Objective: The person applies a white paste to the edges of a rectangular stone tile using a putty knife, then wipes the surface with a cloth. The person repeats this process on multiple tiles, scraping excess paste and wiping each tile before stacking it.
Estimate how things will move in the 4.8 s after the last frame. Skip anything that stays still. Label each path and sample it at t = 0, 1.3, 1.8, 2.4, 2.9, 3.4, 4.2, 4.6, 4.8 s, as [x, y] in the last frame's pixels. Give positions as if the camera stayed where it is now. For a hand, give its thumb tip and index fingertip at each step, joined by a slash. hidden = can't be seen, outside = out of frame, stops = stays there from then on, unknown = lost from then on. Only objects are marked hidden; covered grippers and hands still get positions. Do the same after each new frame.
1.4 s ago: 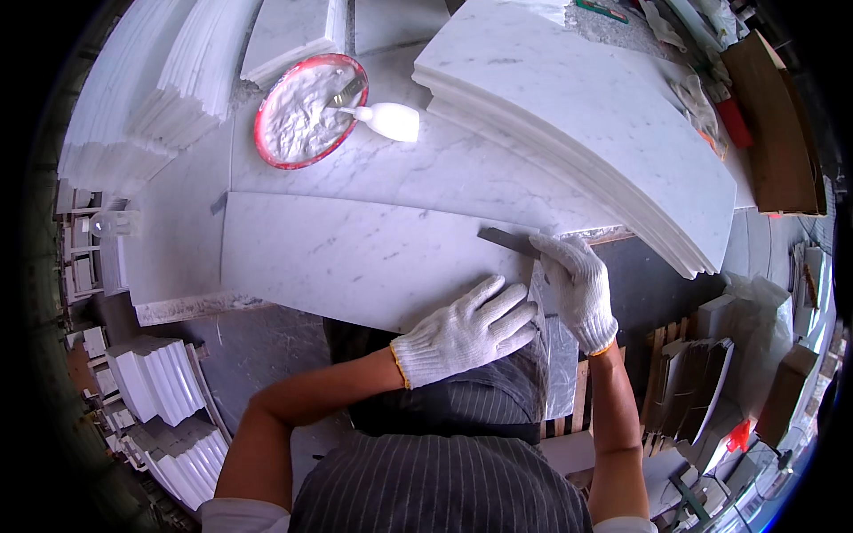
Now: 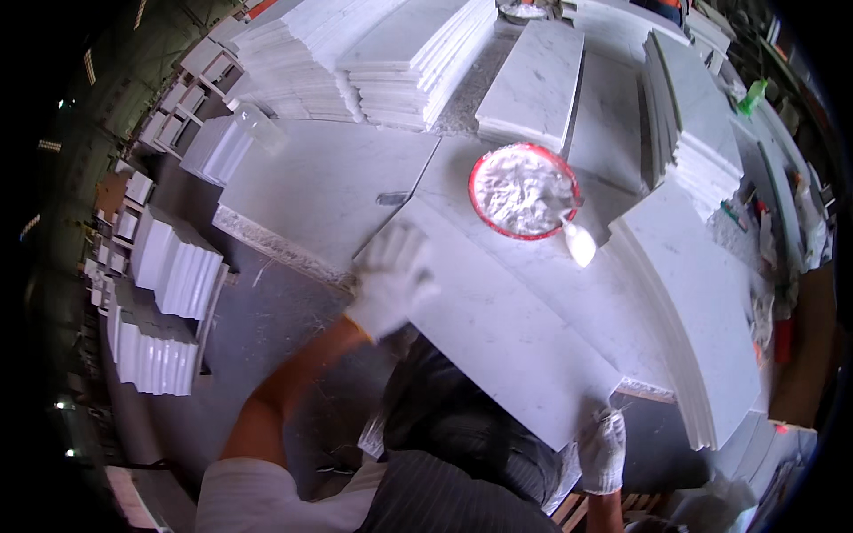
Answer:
rectangular white marble tile: [486, 320] [487, 326] [485, 332] [488, 334] [483, 339] [484, 342] [493, 330] [484, 319] [474, 315]
flat metal putty knife: hidden [578, 440] [586, 399] [563, 442] [622, 422] [623, 413] [597, 362] [574, 323] [559, 299]
left hand: [430, 289]/[423, 247] [457, 344]/[475, 346] [453, 344]/[474, 347] [450, 342]/[472, 344] [440, 341]/[462, 346] [442, 341]/[465, 348] [455, 345]/[478, 350] [461, 351]/[477, 351] [469, 349]/[483, 349]
right hand: [606, 420]/[602, 415] [595, 452]/[589, 451] [597, 409]/[605, 388] [585, 444]/[586, 433] [613, 436]/[611, 429] [619, 418]/[615, 414] [594, 429]/[598, 416] [606, 402]/[608, 397] [598, 312]/[597, 299]

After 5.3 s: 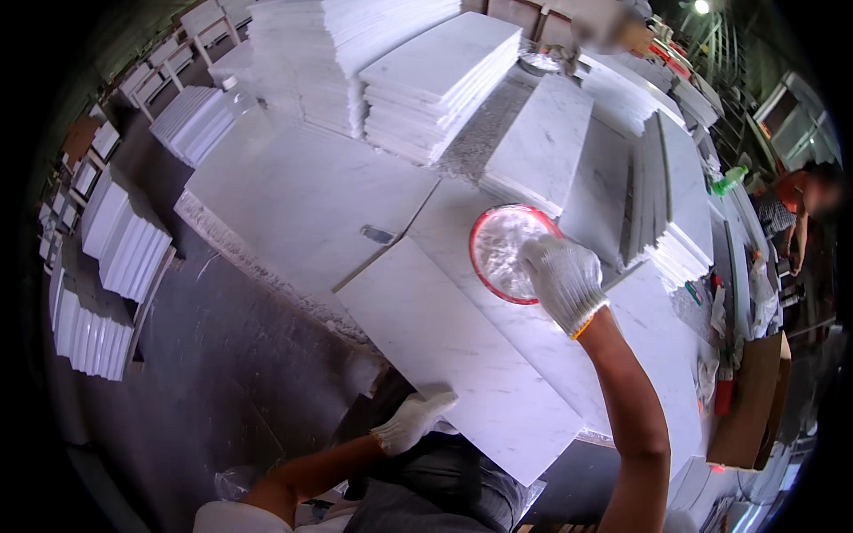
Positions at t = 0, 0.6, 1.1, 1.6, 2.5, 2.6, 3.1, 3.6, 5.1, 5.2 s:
rectangular white marble tile: [456, 353] [440, 356] [438, 361] [432, 357] [459, 363] [462, 370] [465, 377] [468, 377] [462, 376] [461, 376]
flat metal putty knife: [542, 314] [535, 264] stops
small gray sandpaper piece: [377, 235] [375, 236] [360, 244] [366, 242] [605, 443] [602, 460] [564, 425] [564, 413] [558, 423] [556, 427]
right hand: [532, 261]/[534, 256] [389, 241]/[386, 233] [381, 263]/[373, 254] [383, 251]/[393, 244] [595, 460]/[605, 445] [597, 470]/[605, 460] [573, 444]/[575, 432] [574, 437]/[578, 430] [563, 451]/[578, 433] [562, 453]/[576, 436]

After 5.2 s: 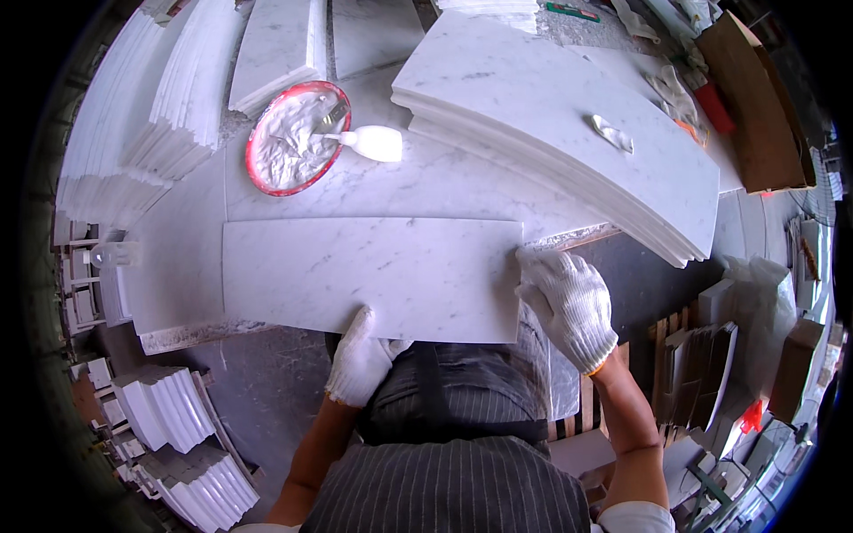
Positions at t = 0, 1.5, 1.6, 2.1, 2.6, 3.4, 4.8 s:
rectangular white marble tile: [373, 277] [393, 278] [393, 278] [349, 308] [341, 306] [341, 308] [322, 290]
flat metal putty knife: [329, 127] [329, 127] [329, 127] [329, 127] [329, 127] [337, 143] [351, 163]
small gray sandpaper piece: [522, 255] [584, 61] [584, 61] [584, 61] hidden hidden hidden
left hand: [380, 317]/[394, 305] [379, 247]/[346, 239] [381, 244]/[344, 238] [301, 302]/[301, 317] [291, 320]/[301, 334] [293, 320]/[302, 338] [271, 298]/[288, 310]
right hand: [528, 291]/[528, 259] [477, 303]/[461, 294] [480, 302]/[463, 293] [406, 255]/[414, 250] [390, 184]/[399, 149] [337, 139]/[334, 125] [363, 162]/[366, 160]

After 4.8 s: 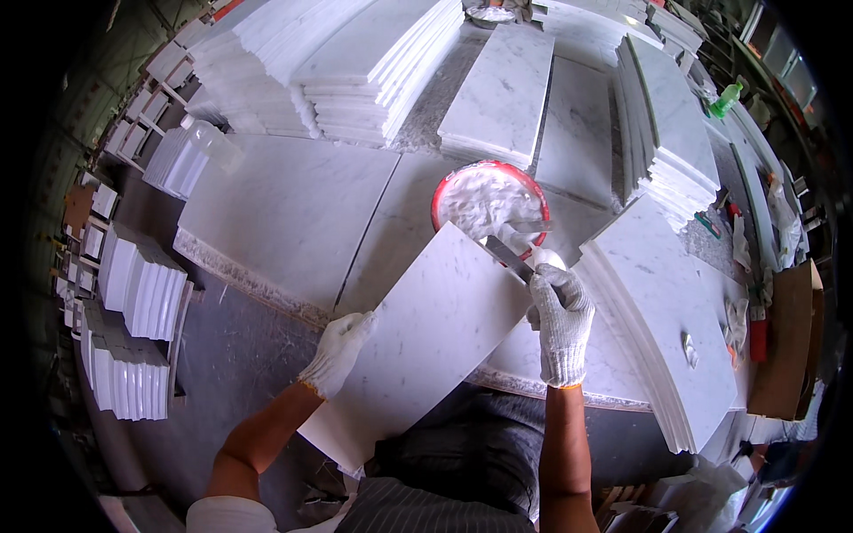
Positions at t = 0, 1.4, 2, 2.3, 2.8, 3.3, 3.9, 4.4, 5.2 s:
rectangular white marble tile: [420, 340] [420, 346] [409, 364] [411, 369] [411, 372] [409, 371] [409, 373] [406, 372] [418, 378]
flat metal putty knife: [509, 259] [489, 260] [501, 272] [482, 278] [483, 277] [488, 275] [519, 248] [525, 197] [524, 199]
left hand: [371, 319]/[374, 335] [376, 322]/[382, 336] [364, 336]/[371, 352] [362, 346]/[367, 364] [365, 350]/[364, 369] [363, 353]/[358, 373] [361, 354]/[363, 371] [362, 357]/[367, 370] [375, 360]/[376, 369]
right hand: [538, 278]/[536, 275] [527, 279]/[525, 274] [535, 285]/[533, 279] [519, 290]/[520, 286] [519, 291]/[519, 287] [520, 287]/[520, 283] [553, 268]/[554, 262] [537, 188]/[538, 180] [551, 276]/[566, 257]

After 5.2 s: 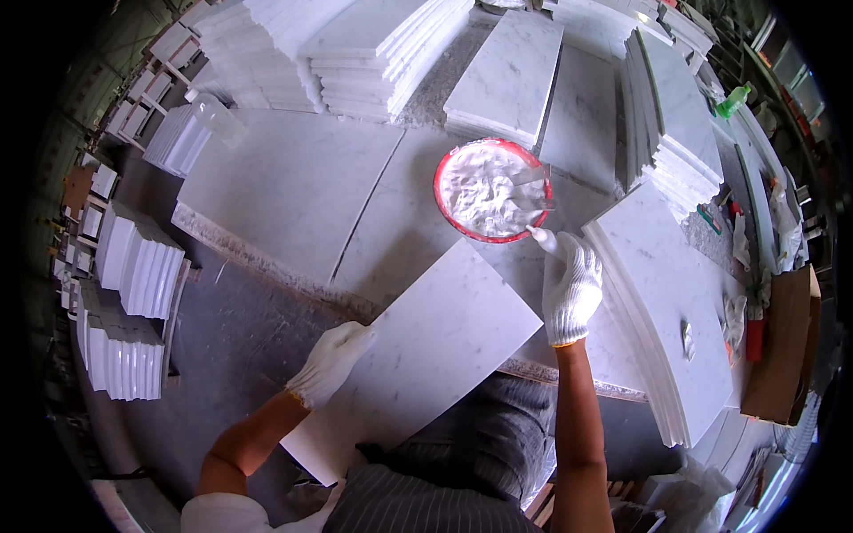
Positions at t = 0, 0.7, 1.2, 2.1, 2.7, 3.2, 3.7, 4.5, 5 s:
rectangular white marble tile: [413, 356] [427, 365] stops
white squeeze bottle with nozzle: [549, 244] [558, 280] [550, 282] stops
left hand: [370, 335]/[371, 345] [392, 339]/[386, 349] stops
right hand: [552, 257]/[568, 238] [578, 297]/[579, 272] [576, 296]/[571, 274] [571, 295]/[566, 271] stops

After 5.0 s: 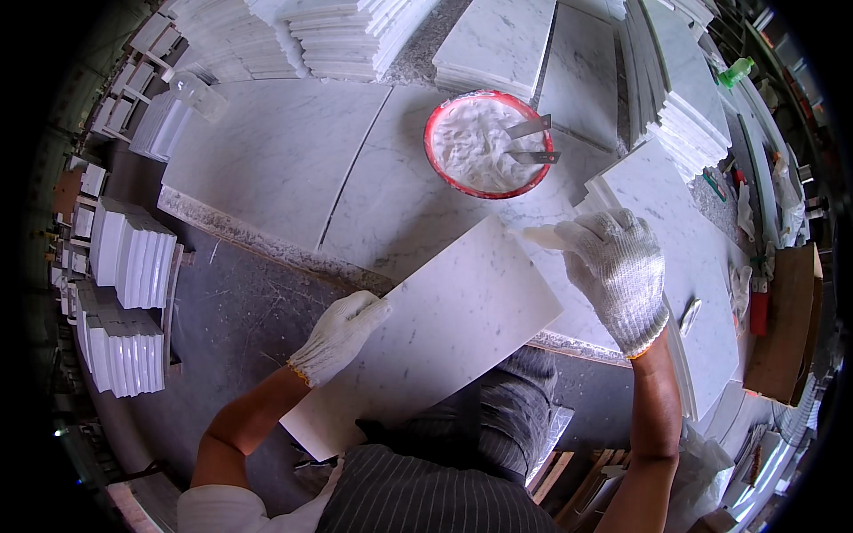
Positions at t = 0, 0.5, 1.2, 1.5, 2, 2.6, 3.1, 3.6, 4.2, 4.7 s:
rectangular white marble tile: [425, 336] [425, 336] [425, 334] [425, 332] [419, 333] [419, 333] [422, 340] [421, 334] [435, 337] [476, 344]
flat metal putty knife: [528, 127] [528, 127] [528, 127] [528, 127] [528, 127] [528, 127] [530, 126] [621, 122] [589, 314] hidden
white squeeze bottle with nozzle: [550, 237] [551, 237] [547, 231] [585, 243] [576, 231] stops
right hand: [577, 256]/[569, 231] [579, 253]/[568, 232] [574, 256]/[579, 233] [580, 258]/[586, 246] [570, 245]/[595, 222] [580, 280]/[615, 256] [542, 141]/[552, 117] [655, 182]/[650, 166] [609, 335]/[611, 326] [761, 286]/[757, 280]

